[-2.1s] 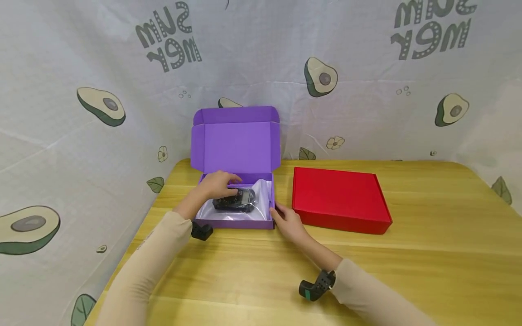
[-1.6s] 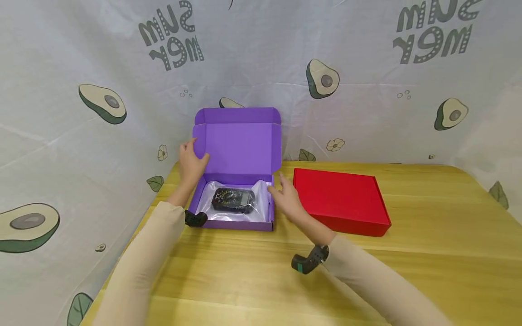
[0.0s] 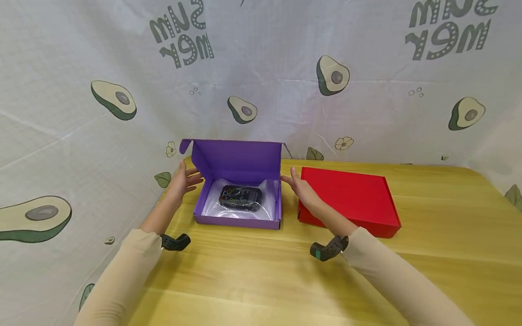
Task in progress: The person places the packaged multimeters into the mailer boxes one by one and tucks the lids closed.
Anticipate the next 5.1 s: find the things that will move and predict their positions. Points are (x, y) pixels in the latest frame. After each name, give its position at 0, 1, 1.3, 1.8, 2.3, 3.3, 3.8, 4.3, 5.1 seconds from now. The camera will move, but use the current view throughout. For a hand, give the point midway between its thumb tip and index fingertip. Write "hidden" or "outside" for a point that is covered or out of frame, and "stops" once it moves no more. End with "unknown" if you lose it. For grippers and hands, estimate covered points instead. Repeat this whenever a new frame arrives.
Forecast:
purple mailer box: (240, 191) (238, 201) stops
left hand: (199, 164) (212, 189) (211, 195) (207, 210) (206, 211) (206, 214) (208, 199) stops
right hand: (294, 172) (285, 199) (287, 204) (292, 220) (292, 217) (286, 234) (279, 213) stops

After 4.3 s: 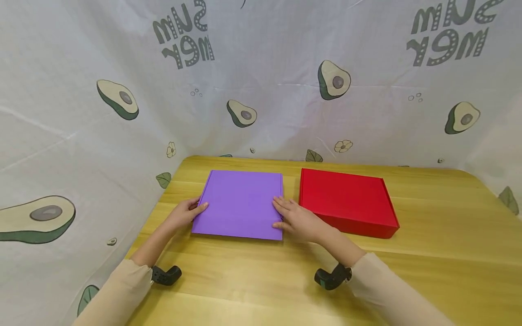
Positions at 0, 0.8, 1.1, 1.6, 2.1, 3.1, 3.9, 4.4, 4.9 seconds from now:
left hand: (213, 201) (213, 202) (213, 202) (213, 202) (212, 203) (213, 213) stops
right hand: (282, 216) (282, 218) (283, 218) (284, 220) (281, 217) (289, 197) stops

